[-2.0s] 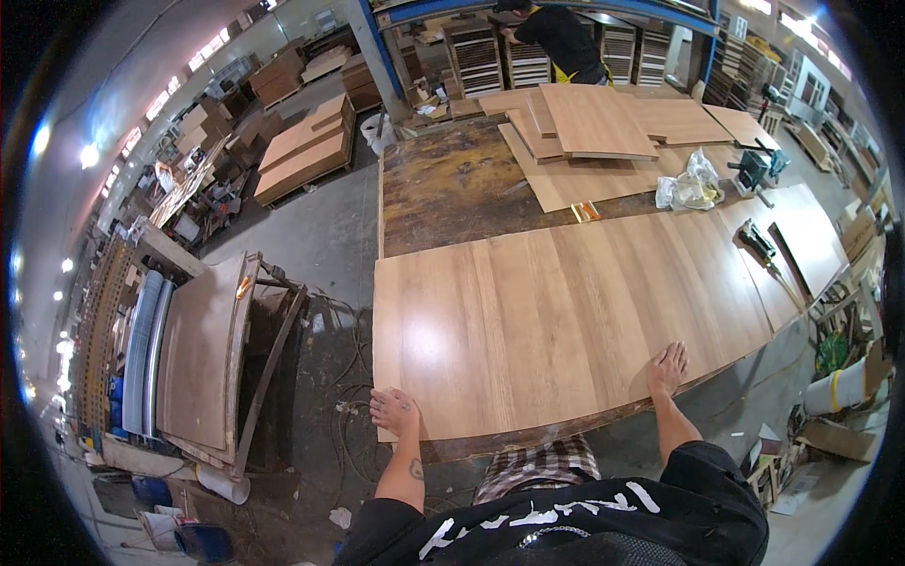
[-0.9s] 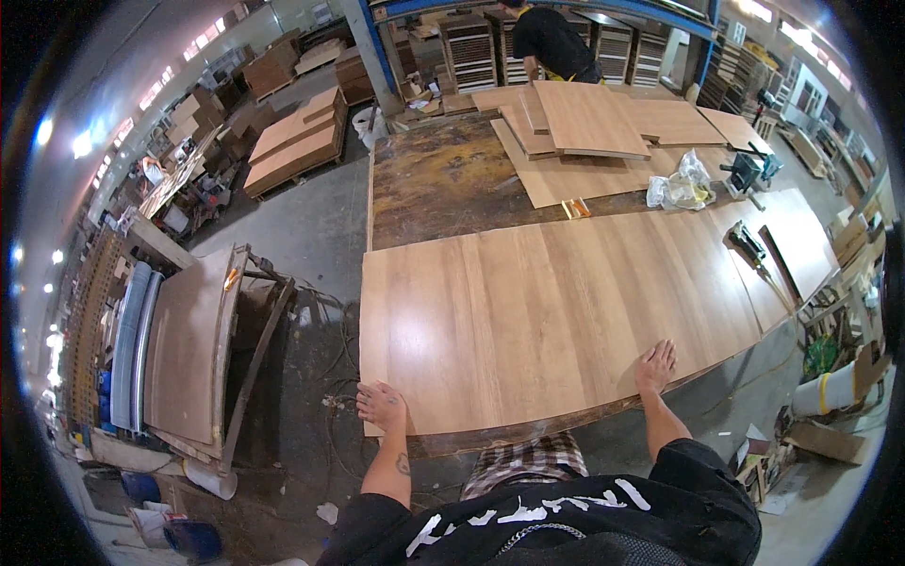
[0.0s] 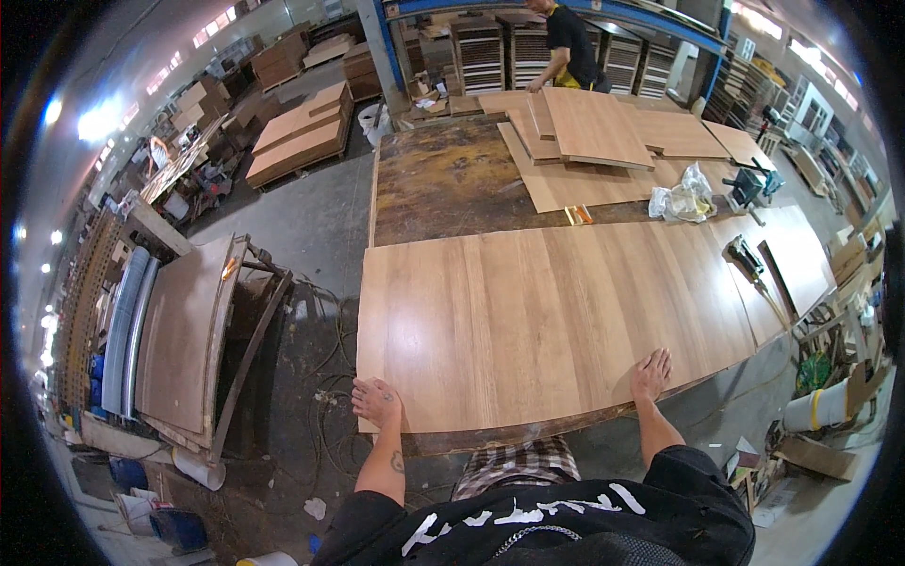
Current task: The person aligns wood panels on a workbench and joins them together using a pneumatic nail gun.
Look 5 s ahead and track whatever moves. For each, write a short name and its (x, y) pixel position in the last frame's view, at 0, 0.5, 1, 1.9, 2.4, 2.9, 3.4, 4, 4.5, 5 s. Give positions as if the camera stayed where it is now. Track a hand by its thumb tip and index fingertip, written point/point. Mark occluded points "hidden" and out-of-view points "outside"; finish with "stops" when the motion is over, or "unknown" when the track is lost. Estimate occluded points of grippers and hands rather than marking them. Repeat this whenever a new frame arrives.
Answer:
left hand: (376, 382)/(353, 382) (374, 383)/(353, 383) (375, 381)/(352, 382) (374, 381)/(352, 382) (374, 382)/(351, 383) (374, 381)/(352, 382) (377, 382)/(355, 382) (379, 382)/(357, 381) (377, 383)/(355, 384) (398, 380)/(378, 374)

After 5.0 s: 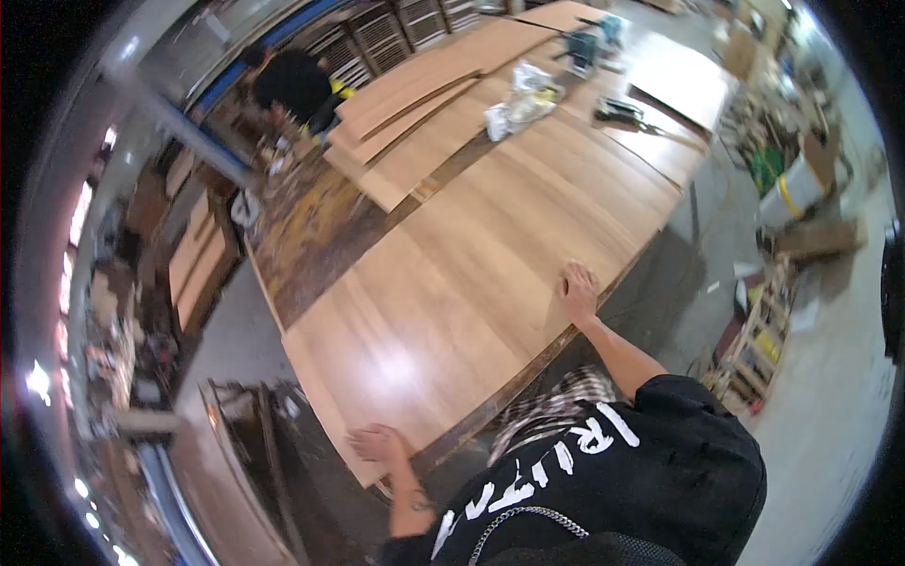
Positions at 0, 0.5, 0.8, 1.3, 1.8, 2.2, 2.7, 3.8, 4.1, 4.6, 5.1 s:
yellow and black pneumatic nail gun: (618, 112) (618, 112) (618, 112) (613, 118) (645, 105) (732, 95) (765, 105) (714, 59) (701, 69) stops
rectangular light wood panel: (682, 79) (682, 79) (682, 79) (682, 79) (682, 79) (682, 79) (682, 79) (682, 79) (682, 79) (688, 102) (689, 95)
left hand: (366, 426)/(349, 431) (624, 233)/(618, 244) (639, 175)/(638, 188) (621, 135)/(610, 150) (635, 116)/(633, 120) (732, 115)/(725, 117) (769, 135)/(762, 133) (752, 133)/(749, 135) (747, 136)/(745, 138) (699, 163)/(689, 162) (698, 161)/(693, 163)
right hand: (559, 280)/(563, 270) (701, 322)/(698, 331) (761, 328)/(757, 336) (759, 207)/(757, 213) (771, 202)/(768, 205) (776, 132)/(772, 133) (761, 117)/(758, 117) (713, 62)/(716, 66) (701, 81)/(697, 74) (723, 103)/(718, 99) (722, 101)/(720, 99)

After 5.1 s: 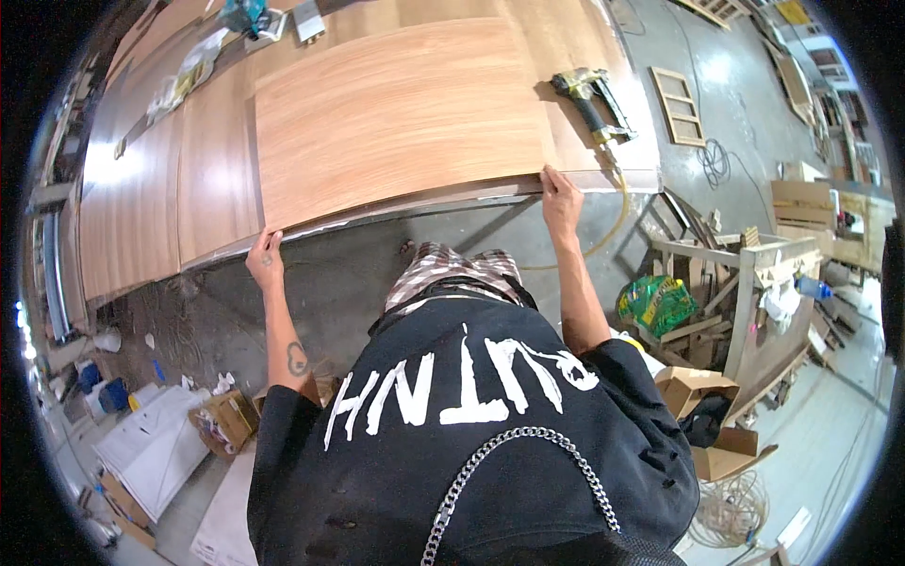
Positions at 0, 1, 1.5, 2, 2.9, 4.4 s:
yellow and black pneumatic nail gun: (591, 102) (591, 102) (591, 102) (591, 102) (580, 188) (586, 148)
rectangular light wood panel: (400, 120) (397, 122) (399, 117) (419, 117) (405, 133) (387, 131)
left hand: (278, 233)/(269, 229) (272, 236)/(266, 233) (375, 182)/(358, 164) (516, 151)/(503, 125) (521, 153)/(510, 125) (272, 144)/(257, 139)
right hand: (544, 175)/(548, 167) (539, 178)/(543, 175) (541, 185)/(546, 182) (567, 151)/(575, 136) (581, 207)/(581, 195) (572, 163)/(585, 152)

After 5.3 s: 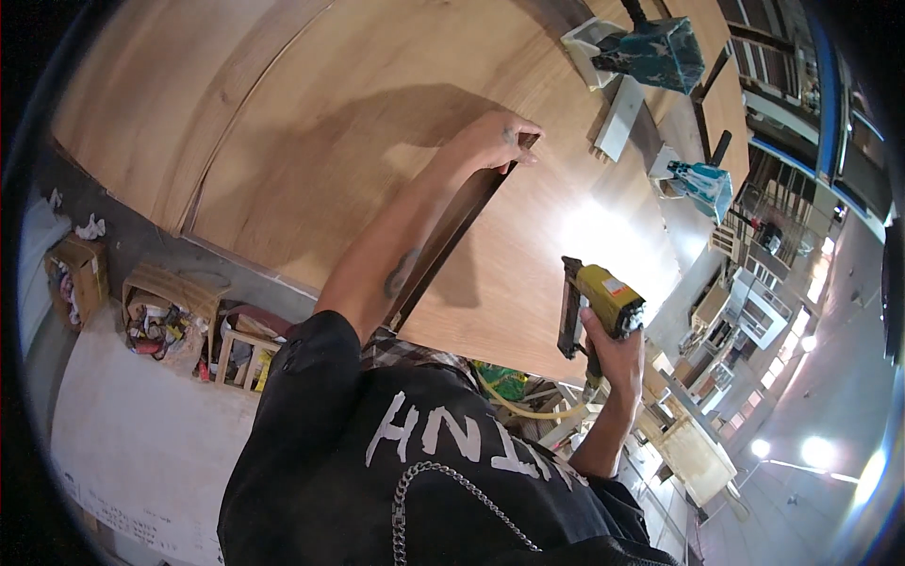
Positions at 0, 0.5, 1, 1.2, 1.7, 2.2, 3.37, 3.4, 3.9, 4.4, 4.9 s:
yellow and black pneumatic nail gun: (597, 304) (599, 224) (595, 160) (598, 157) (591, 141) (567, 202) (455, 319) (457, 320) (448, 319) (496, 346) (507, 353)
rectangular light wood panel: (544, 269) (530, 275) (532, 275) (537, 274) (533, 281) (531, 310) (525, 305) (526, 307) (520, 320) (500, 302) (495, 295)
left hand: (535, 165)/(538, 137) (536, 164)/(541, 136) (536, 158)/(543, 130) (539, 160)/(544, 131) (515, 163)/(514, 143) (408, 308)/(391, 289) (427, 279)/(427, 284) (427, 279)/(427, 284) (429, 289)/(428, 291) (428, 305)/(421, 275) (427, 315)/(412, 282)
right hand: (584, 311)/(595, 307) (585, 221)/(593, 225) (577, 157)/(594, 167) (579, 153)/(596, 161) (576, 143)/(589, 145) (549, 198)/(564, 200) (446, 330)/(456, 318) (446, 329)/(457, 318) (439, 331)/(451, 321) (477, 363)/(492, 341) (482, 375)/(503, 355)

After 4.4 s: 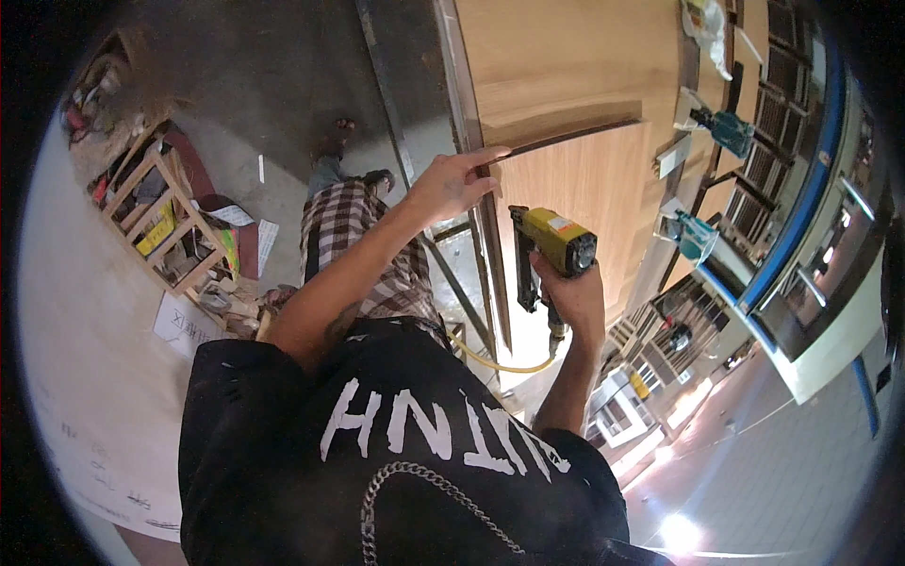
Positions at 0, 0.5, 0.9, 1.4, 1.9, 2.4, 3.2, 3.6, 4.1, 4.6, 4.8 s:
yellow and black pneumatic nail gun: (552, 252) (567, 258) (567, 256) (559, 251) (557, 255) (556, 259) (555, 242) (557, 233) (555, 222) (544, 193) (540, 188)
rectangular light wood panel: (573, 212) (567, 209) (566, 205) (559, 205) (555, 203) (556, 203) (571, 204) (563, 217) (561, 238) (562, 249) (562, 250)
left hand: (492, 184)/(500, 154) (488, 191)/(486, 155) (483, 190)/(483, 148) (475, 198)/(461, 164) (465, 207)/(459, 168) (468, 206)/(461, 167) (476, 193)/(468, 165) (481, 180)/(473, 155) (484, 174)/(471, 153) (488, 178)/(478, 173) (487, 179)/(482, 172)
right hand: (533, 258)/(544, 248) (544, 268)/(554, 263) (574, 258)/(564, 253) (576, 245)/(558, 241) (574, 254)/(554, 249) (575, 255)/(554, 250) (576, 235)/(555, 230) (582, 221)/(557, 223) (543, 226)/(550, 218) (524, 196)/(537, 195) (521, 193)/(533, 191)

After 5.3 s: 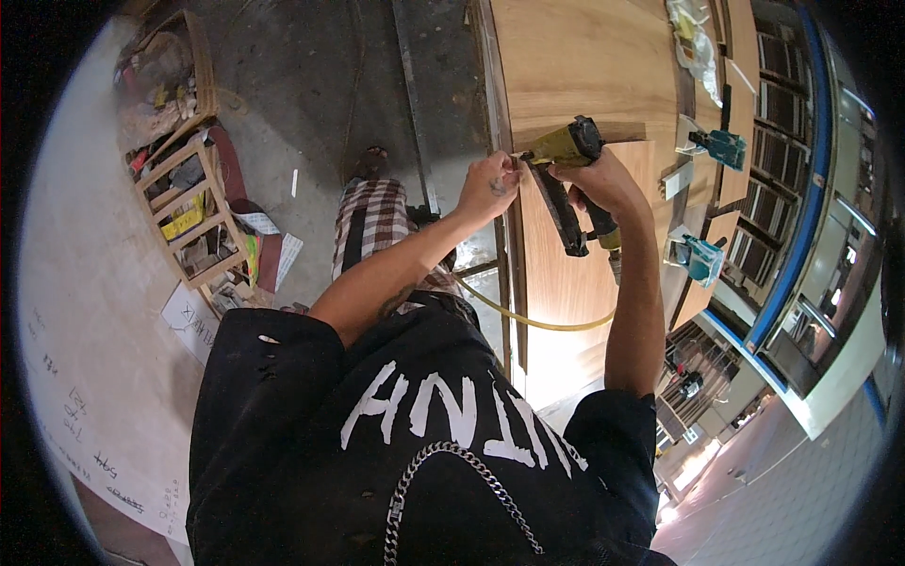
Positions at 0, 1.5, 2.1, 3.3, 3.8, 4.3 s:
yellow and black pneumatic nail gun: (567, 167) (567, 375) (542, 390) (546, 386) (549, 386) (543, 393)
rectangular light wood panel: (584, 258) (583, 255) (600, 295) stops
left hand: (516, 182)/(515, 173) (493, 168)/(485, 170) (519, 341)/(538, 341) (512, 342)/(524, 340) (511, 338)/(530, 340) (563, 321)/(583, 313)
right hand: (551, 170)/(559, 170) (569, 368)/(566, 367) (547, 387)/(536, 384) (546, 387)/(536, 387) (546, 389)/(538, 387) (538, 396)/(532, 392)

